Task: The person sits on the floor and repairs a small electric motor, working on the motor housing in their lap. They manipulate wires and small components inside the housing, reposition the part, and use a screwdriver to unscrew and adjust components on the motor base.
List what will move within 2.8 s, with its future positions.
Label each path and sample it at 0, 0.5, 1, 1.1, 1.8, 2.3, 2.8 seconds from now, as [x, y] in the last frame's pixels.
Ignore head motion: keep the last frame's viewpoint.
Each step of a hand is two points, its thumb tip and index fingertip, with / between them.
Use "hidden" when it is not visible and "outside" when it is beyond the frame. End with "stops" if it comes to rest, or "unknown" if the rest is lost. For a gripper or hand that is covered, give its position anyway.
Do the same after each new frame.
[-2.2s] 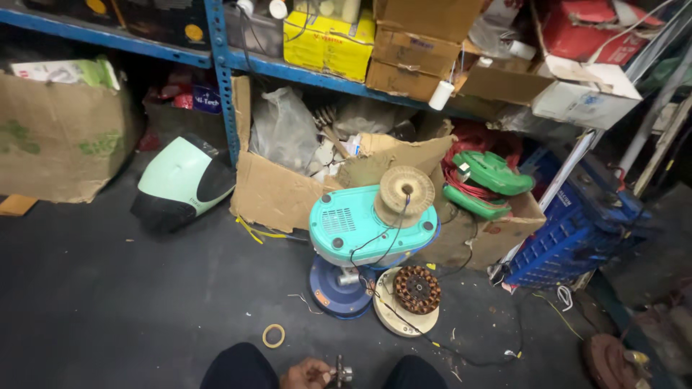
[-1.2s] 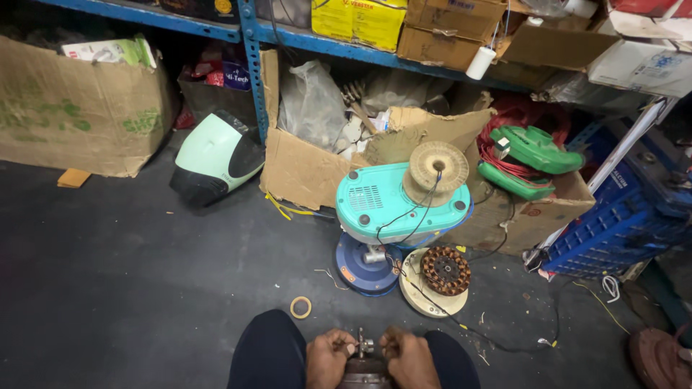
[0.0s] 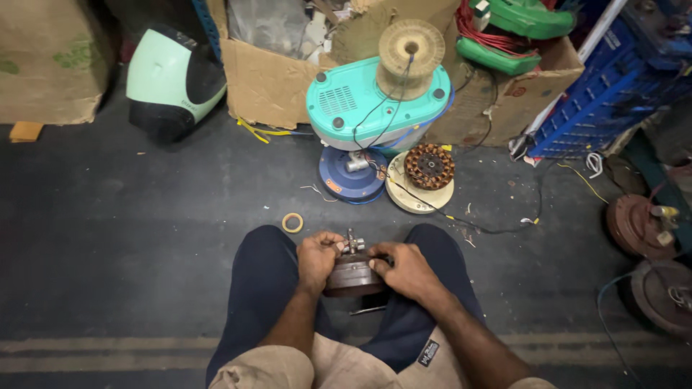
right hand: [373, 264]/[372, 251] [371, 264]/[369, 252] [369, 264]/[369, 252] [369, 264]/[369, 252] [364, 296]/[369, 253] [364, 294]/[369, 255] [374, 256]/[381, 239]

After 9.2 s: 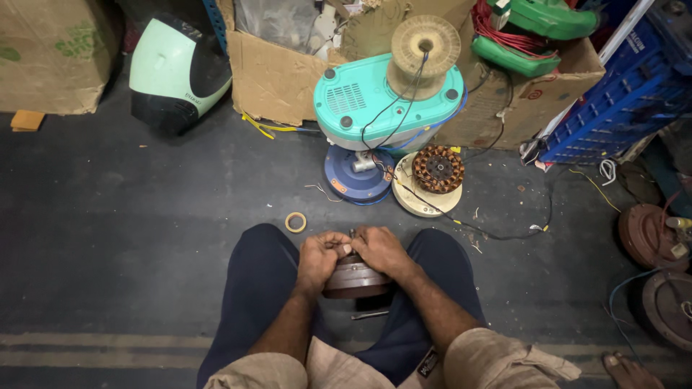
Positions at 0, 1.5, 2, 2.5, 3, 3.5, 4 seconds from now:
right hand: [355, 239]/[358, 240] [370, 233]/[370, 236] [366, 280]/[371, 258] stops

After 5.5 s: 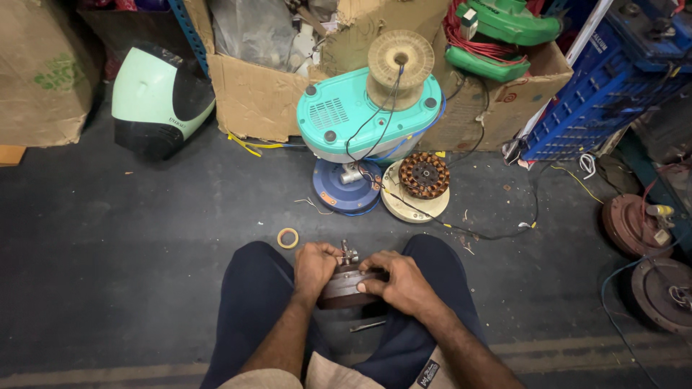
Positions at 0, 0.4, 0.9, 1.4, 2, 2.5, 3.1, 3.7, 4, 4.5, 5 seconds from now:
right hand: [361, 288]/[364, 271] [359, 289]/[361, 271] [359, 289]/[361, 271] [358, 288]/[360, 270] [361, 285]/[362, 269] [356, 260]/[354, 250] stops

